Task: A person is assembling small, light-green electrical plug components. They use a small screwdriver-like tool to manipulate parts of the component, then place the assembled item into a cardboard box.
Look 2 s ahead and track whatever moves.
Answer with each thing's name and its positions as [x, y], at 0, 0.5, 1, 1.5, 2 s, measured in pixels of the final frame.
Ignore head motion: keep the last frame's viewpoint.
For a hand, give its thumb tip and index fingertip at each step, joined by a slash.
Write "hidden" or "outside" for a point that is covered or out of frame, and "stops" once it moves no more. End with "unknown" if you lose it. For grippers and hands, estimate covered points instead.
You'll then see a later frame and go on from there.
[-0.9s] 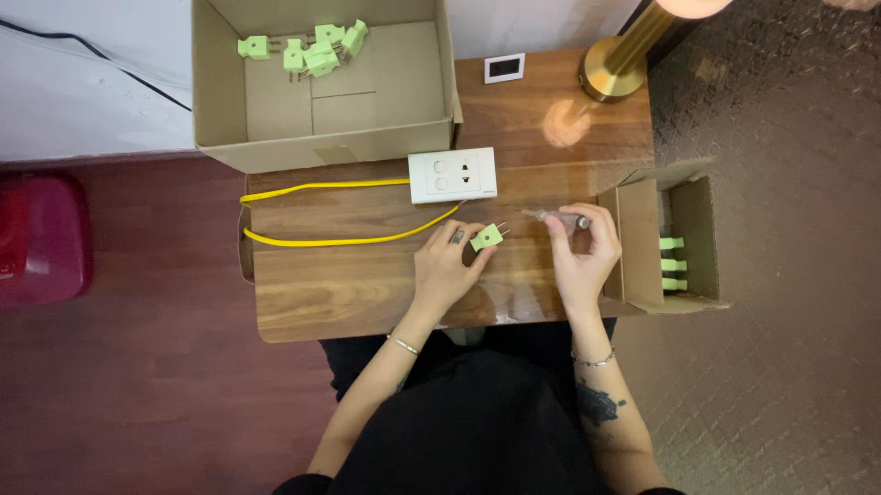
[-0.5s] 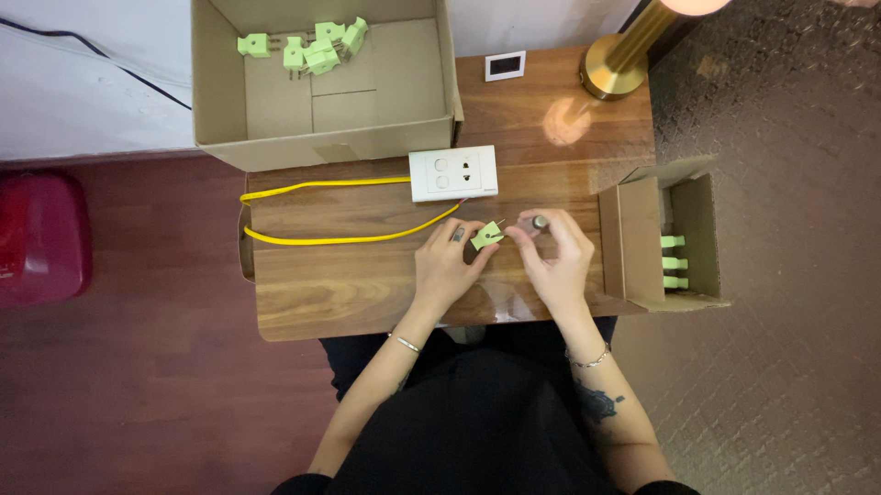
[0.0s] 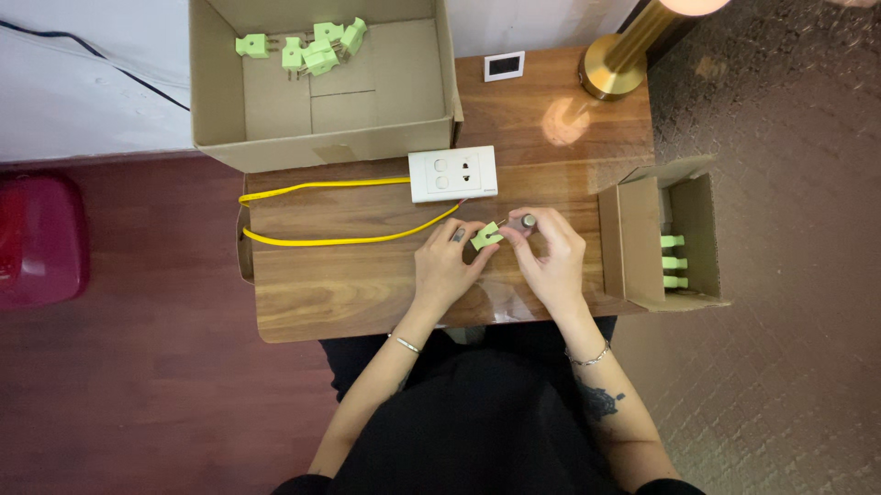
right hand: [502, 227]/[510, 220] [495, 227]/[494, 223] [505, 237]/[496, 200] [486, 228]/[499, 222] [499, 234]/[478, 214]

